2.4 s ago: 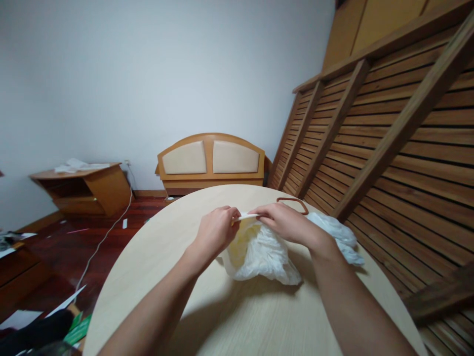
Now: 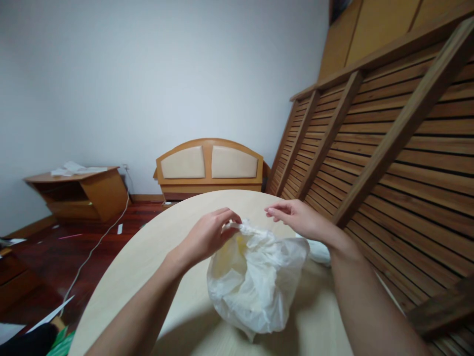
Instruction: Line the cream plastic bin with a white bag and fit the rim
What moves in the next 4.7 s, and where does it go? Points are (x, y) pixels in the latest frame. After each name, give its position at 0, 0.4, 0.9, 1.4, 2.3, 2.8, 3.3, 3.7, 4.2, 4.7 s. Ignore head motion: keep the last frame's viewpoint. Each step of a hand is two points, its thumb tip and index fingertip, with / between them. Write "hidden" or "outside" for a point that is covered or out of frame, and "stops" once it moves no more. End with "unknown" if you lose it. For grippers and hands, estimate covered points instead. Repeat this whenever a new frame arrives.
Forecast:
white plastic bag: (256, 278) (258, 284) (254, 284) (252, 263) (253, 265) (254, 265) (254, 274) (254, 284) (255, 288) (259, 293)
cream plastic bin: (234, 264) (234, 268) (236, 266) (239, 251) (238, 252) (237, 250) (239, 253) (238, 257) stops
left hand: (236, 227)/(240, 227) (234, 237)/(239, 238) (237, 236)/(252, 237) (227, 224)/(235, 224) (227, 225)/(238, 218) (224, 226)/(238, 217) (227, 226)/(235, 220) (230, 228)/(238, 224) (231, 228)/(237, 226) (236, 225)/(240, 223)
right hand: (267, 210)/(264, 214) (266, 232)/(262, 236) (259, 229)/(254, 225) (264, 214)/(263, 222) (255, 213)/(250, 213) (263, 208)/(257, 210) (252, 221)/(244, 222) (245, 229)/(239, 215) (246, 226)/(239, 217) (246, 225)/(239, 223)

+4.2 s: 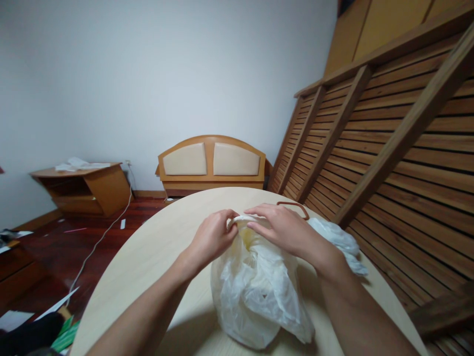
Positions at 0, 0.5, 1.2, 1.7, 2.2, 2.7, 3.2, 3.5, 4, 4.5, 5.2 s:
white plastic bag: (258, 286) (262, 290) (259, 286) (258, 277) (255, 269) (255, 270) (251, 274) (252, 275) (258, 274) (261, 279) (256, 280)
left hand: (235, 225)/(240, 223) (239, 223)/(243, 221) (238, 224)/(246, 216) (234, 220)/(240, 215) (229, 218)/(235, 214) (240, 221)/(233, 201) (233, 215)/(235, 213) (235, 216)/(239, 214) (231, 222)/(241, 215) (236, 227)/(245, 212) (237, 224)/(244, 217)
right hand: (249, 224)/(243, 215) (250, 222)/(242, 221) (250, 221)/(244, 218) (255, 222)/(248, 210) (256, 216)/(246, 207) (251, 214)/(240, 207) (253, 227)/(253, 218) (248, 218)/(240, 215) (260, 219)/(254, 219) (268, 221)/(263, 224) (267, 226)/(267, 230)

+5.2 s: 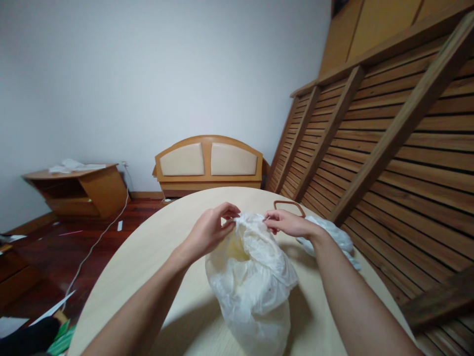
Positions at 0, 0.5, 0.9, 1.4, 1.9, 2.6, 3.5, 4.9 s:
white plastic bag: (253, 278) (251, 275) (251, 264) (248, 264) (249, 270) (254, 272) (256, 274) (244, 236)
cream plastic bin: (237, 255) (239, 251) (240, 243) (236, 237) (236, 240) (240, 250) (241, 251) (238, 232)
left hand: (233, 223)/(240, 217) (231, 219)/(239, 216) (227, 216)/(233, 211) (225, 210)/(228, 206) (226, 212)/(233, 208) (235, 221)/(244, 218) (235, 221)/(245, 219) (219, 208)/(225, 203)
right hand: (263, 225)/(264, 229) (264, 207)/(259, 206) (259, 220)/(252, 216) (231, 234)/(231, 218) (235, 242)/(237, 249) (240, 237)/(237, 235) (245, 243)/(237, 242) (218, 249)/(226, 249)

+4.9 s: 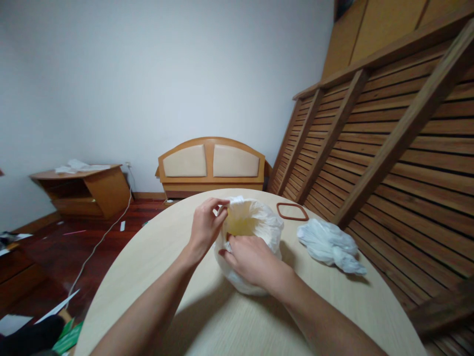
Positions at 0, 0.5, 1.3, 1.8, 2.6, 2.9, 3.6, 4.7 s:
white plastic bag: (248, 237) (240, 240) (243, 252) (250, 261) (258, 272) (258, 270) stops
cream plastic bin: (242, 233) (237, 232) (239, 236) (247, 246) (249, 247) (249, 245) stops
left hand: (224, 209)/(230, 205) (219, 207)/(225, 201) (222, 202)/(223, 200) (236, 213)/(242, 209) (238, 214)/(245, 210) (236, 213)/(243, 209) (231, 211)/(241, 206) (230, 215)/(245, 204)
right hand: (223, 250)/(230, 250) (231, 251)/(231, 243) (259, 245)/(252, 231) (254, 217)/(248, 207) (265, 215)/(262, 218) (273, 216)/(263, 210) (271, 210)/(270, 214) (266, 207)/(260, 205)

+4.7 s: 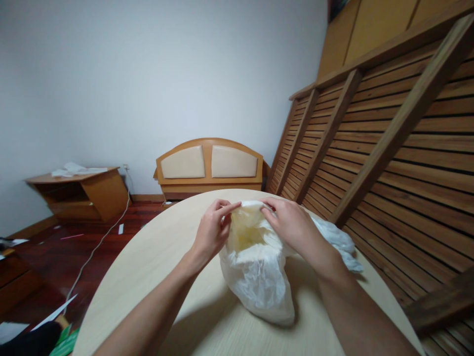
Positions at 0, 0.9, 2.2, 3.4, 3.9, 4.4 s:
white plastic bag: (256, 267) (259, 278) (263, 282) (255, 269) (264, 275) (263, 279)
cream plastic bin: (247, 242) (247, 249) (245, 255) (238, 247) (245, 254) (246, 254)
left hand: (228, 216)/(243, 204) (234, 218)/(243, 214) (236, 232)/(239, 219) (233, 224)/(234, 223) (240, 229)/(244, 227) (242, 232)/(248, 229)
right hand: (264, 207)/(258, 205) (258, 216)/(251, 213) (256, 220)/(250, 221) (240, 244)/(236, 245) unknown

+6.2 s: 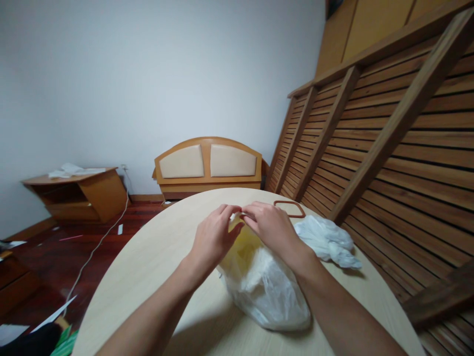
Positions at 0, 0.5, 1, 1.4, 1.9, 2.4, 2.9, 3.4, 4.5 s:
white plastic bag: (264, 279) (266, 275) (271, 280) (269, 277) (271, 276) (272, 281) (270, 279) (268, 278) (263, 268)
left hand: (239, 223)/(240, 212) (231, 222)/(237, 216) (237, 224)/(239, 224) (242, 230)/(242, 221) (230, 229)/(241, 226) (232, 225)/(238, 225) (233, 226)/(239, 225) (230, 223)/(236, 224) (234, 221)/(241, 217)
right hand: (244, 216)/(241, 216) (252, 216)/(245, 214) (247, 226)/(243, 216) (252, 222)/(249, 222) (269, 228)/(256, 227) (267, 225)/(254, 221) (270, 225)/(258, 216) (261, 222)/(253, 214) (246, 246)/(235, 240)

